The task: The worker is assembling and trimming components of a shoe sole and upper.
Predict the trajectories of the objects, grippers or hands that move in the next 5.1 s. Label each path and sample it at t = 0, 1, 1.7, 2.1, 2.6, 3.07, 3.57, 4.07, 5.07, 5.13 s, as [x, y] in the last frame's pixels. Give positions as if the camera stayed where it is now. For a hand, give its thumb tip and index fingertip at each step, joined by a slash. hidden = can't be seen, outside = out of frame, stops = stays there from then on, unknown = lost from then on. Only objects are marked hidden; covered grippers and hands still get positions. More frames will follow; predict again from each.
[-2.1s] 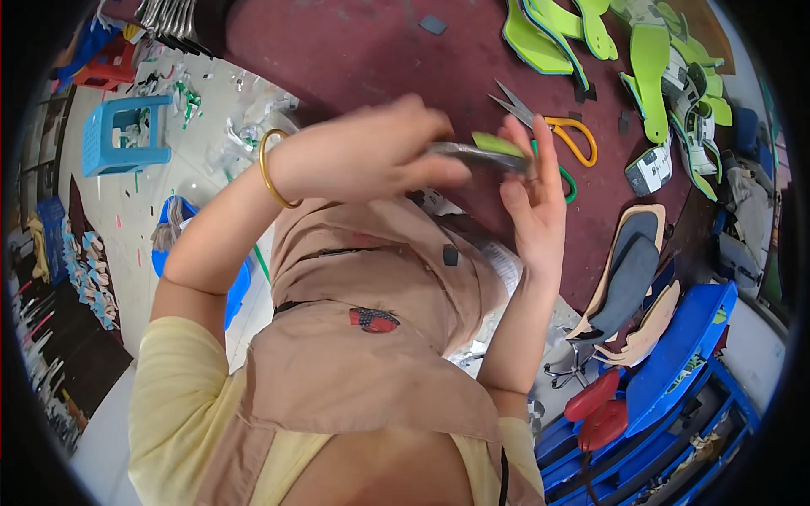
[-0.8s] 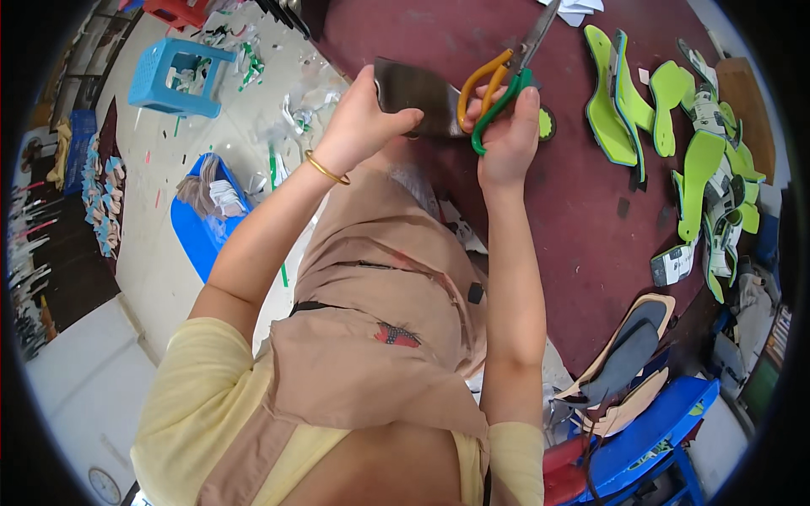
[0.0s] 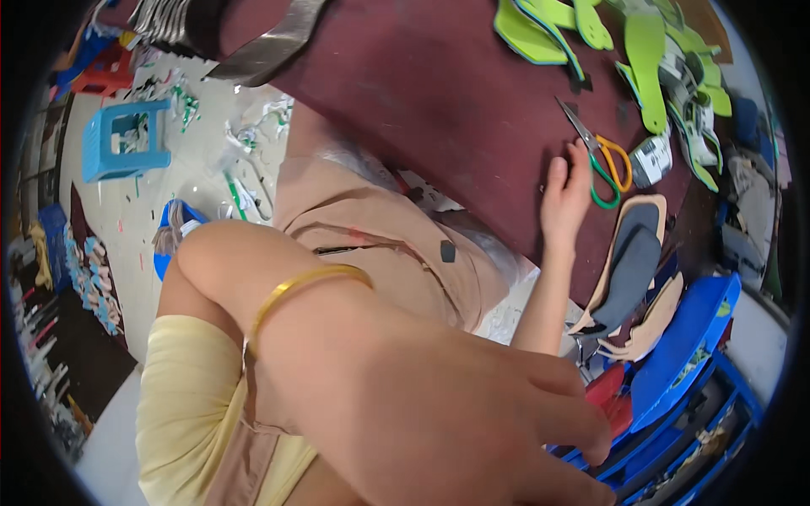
dark gray leather cover piece with metallic face: hidden hidden hidden hidden hidden hidden [620, 290] [602, 422] [515, 178] [524, 186]
left hand: outside/[575, 501] [578, 273]/[584, 262] [628, 255]/[621, 244] [636, 250]/[631, 251] [617, 254]/[624, 251] [619, 256]/[624, 254] [614, 253]/[627, 257] [614, 260]/[625, 259] [481, 185]/[510, 182] [487, 195]/[512, 189]
right hand: [557, 163]/[570, 149] [623, 244]/[628, 247] [625, 247]/[628, 248] [630, 251]/[630, 252] [638, 260]/[637, 259] [633, 387]/[628, 387] [633, 271]/[634, 274] [585, 471]/[586, 478] [504, 243]/[518, 227] [510, 230]/[523, 220]

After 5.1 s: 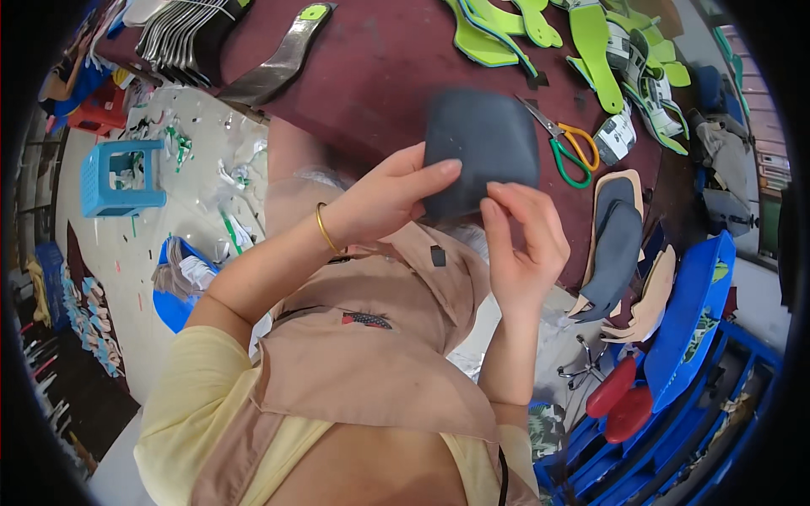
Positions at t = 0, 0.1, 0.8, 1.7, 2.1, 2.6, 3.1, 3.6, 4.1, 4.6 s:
dark gray leather cover piece with metallic face: [481, 149] [489, 154] [464, 219] [425, 155] [376, 144] [384, 142] [420, 158] [438, 169] [440, 162] [432, 147]
left hand: [453, 157]/[479, 157] [460, 165]/[482, 164] [453, 196]/[462, 195] [405, 141]/[406, 139] [310, 86]/[345, 101] [330, 114]/[320, 92] [371, 144]/[376, 129] [380, 138]/[378, 128] [357, 129]/[358, 110] [388, 140]/[387, 131]
right hand: [482, 208]/[491, 188] [485, 194]/[493, 180] [520, 176]/[524, 175] [432, 117]/[466, 85] [358, 116]/[383, 81] [375, 119]/[397, 99] [405, 139]/[432, 126] [437, 143]/[464, 127] [443, 139]/[476, 118] [419, 134]/[452, 120]

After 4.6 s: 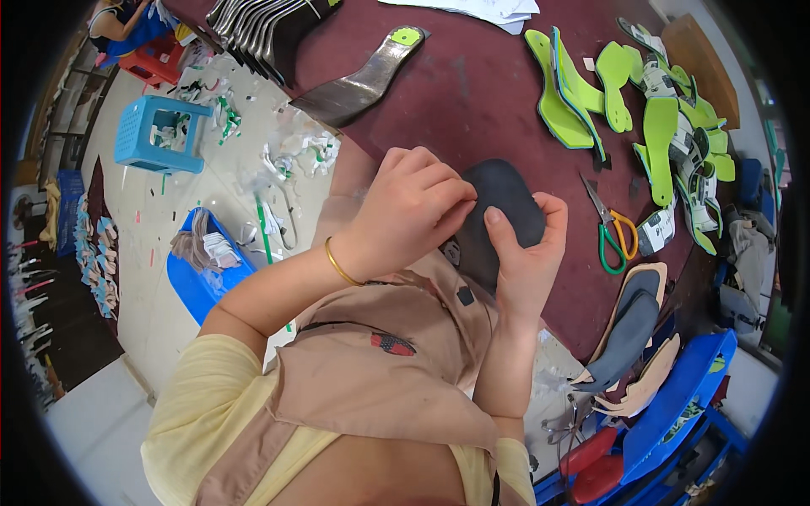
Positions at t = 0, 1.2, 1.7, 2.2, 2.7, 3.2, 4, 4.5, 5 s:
dark gray leather cover piece with metallic face: [496, 215] [459, 122] [452, 124] [452, 124] [452, 124] [452, 124] [452, 124] [452, 124] [460, 129]
green and white insole board marked 8: hidden hidden hidden hidden [660, 59] [573, 155] [620, 221] [561, 237] [549, 232]
left hand: [462, 207]/[465, 200] [423, 147]/[441, 142] [330, 191]/[331, 206] [368, 208]/[371, 214] [411, 209]/[423, 213] [537, 148]/[538, 129] [551, 255]/[537, 266] [532, 237]/[537, 226] [452, 83]/[435, 70]
right hand: [494, 210]/[525, 203] [404, 221]/[404, 188] [416, 278]/[422, 286] [631, 226]/[651, 209] [654, 69]/[658, 71] [562, 229]/[587, 200] [607, 262]/[600, 222] [573, 268]/[562, 236] [553, 270]/[551, 239]

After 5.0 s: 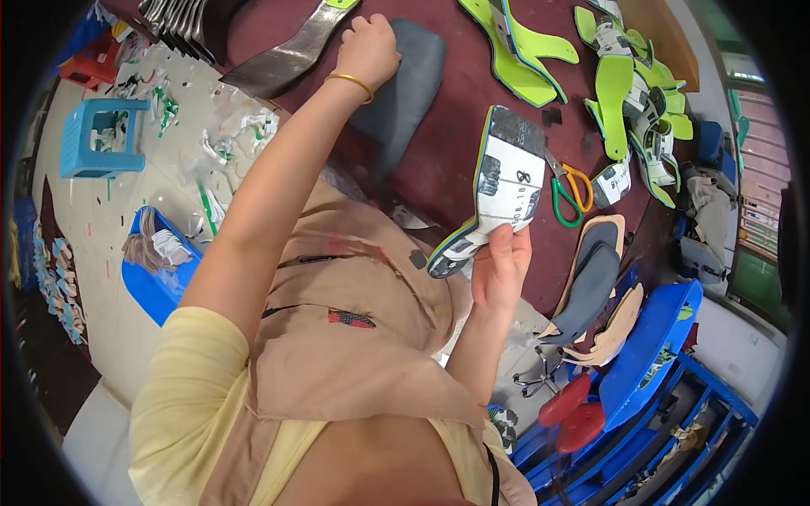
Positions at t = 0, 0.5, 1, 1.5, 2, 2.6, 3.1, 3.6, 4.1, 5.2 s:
dark gray leather cover piece with metallic face: [402, 91] [446, 155] [413, 170] [408, 171] [400, 170] [377, 179] [381, 179] [398, 168] [412, 147] [445, 165]
green and white insole board marked 8: [501, 190] [512, 193] [470, 177] [469, 175] [456, 172] [436, 189] [438, 186] [459, 164] [464, 156] [474, 179]
left hand: [394, 46]/[375, 33] [423, 115]/[450, 120] [423, 107]/[481, 124] [419, 99]/[483, 122] [434, 132]/[466, 128] [423, 108]/[454, 122] [446, 122]/[466, 127] [458, 118]/[475, 110] [448, 158]/[459, 136] [464, 211]/[474, 175]
right hand: [509, 229]/[504, 197] [534, 224]/[508, 169] [474, 229]/[481, 205] [472, 225]/[478, 204] [479, 218]/[476, 193] [450, 206]/[443, 193] [473, 226]/[458, 201] [459, 217]/[459, 194] [467, 202]/[468, 167] [495, 193]/[479, 170]

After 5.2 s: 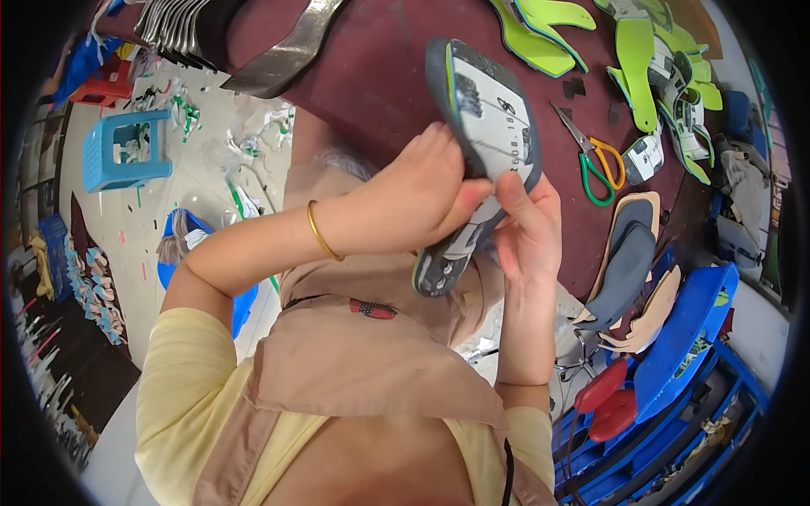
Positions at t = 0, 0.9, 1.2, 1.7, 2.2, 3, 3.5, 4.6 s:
dark gray leather cover piece with metallic face: [458, 145] [515, 171] [498, 191] [497, 189] [458, 214] [406, 154] [428, 199] [447, 123]
green and white insole board marked 8: [487, 158] [534, 177] [521, 188] [521, 186] [472, 156] [451, 148] [457, 166] [425, 112]
left hand: [479, 194]/[487, 154] [501, 148]/[500, 171] [518, 168]/[503, 176] [503, 127]/[506, 159] [509, 163]/[529, 145] [463, 191]/[476, 158] [468, 169]/[494, 158] [378, 48]/[447, 65]
right hand: [509, 173]/[493, 149] [545, 182]/[533, 160] [539, 189]/[526, 169] [532, 206]/[523, 175] [509, 187]/[503, 162] [493, 168]/[511, 194] [506, 188]/[496, 209] [444, 175]/[455, 159]

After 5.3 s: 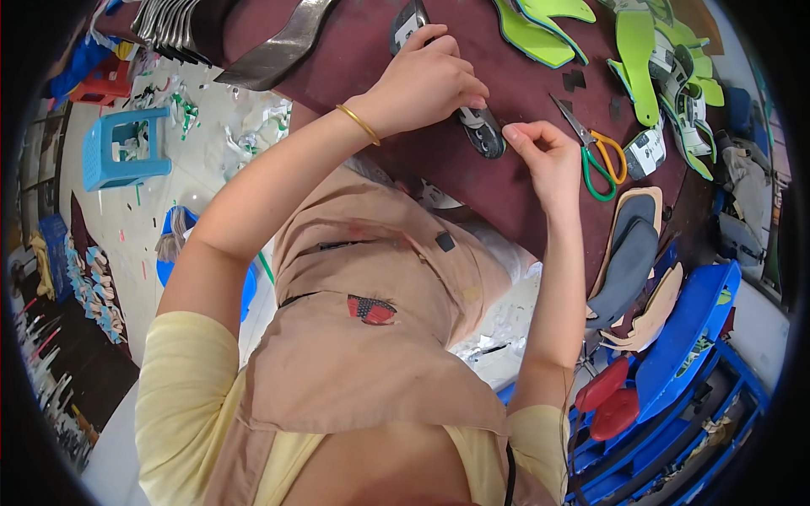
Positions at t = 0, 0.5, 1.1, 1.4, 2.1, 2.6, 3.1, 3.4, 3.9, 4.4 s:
dark gray leather cover piece with metallic face: [453, 91] [456, 84] [489, 133] [419, 117] [428, 101] [473, 114] stops
green and white insole board marked 8: [445, 89] [448, 78] [410, 121] [393, 139] [419, 97] [415, 90] stops
left hand: [478, 105]/[479, 95] [478, 121]/[477, 101] [465, 160]/[449, 124] [450, 153]/[421, 125] [495, 136]/[496, 99] [504, 104]/[485, 93] [504, 104]/[489, 93] [505, 103]/[489, 92] [508, 103]/[498, 92] [509, 104]/[498, 94]
right hand: [508, 131]/[511, 131] [495, 136]/[509, 138] [569, 175]/[570, 169] [512, 170]/[511, 165] [565, 86]/[557, 79] [495, 141]/[515, 126] [472, 172]/[479, 169] [495, 138]/[513, 137] [495, 139]/[503, 141] [456, 177]/[467, 178]

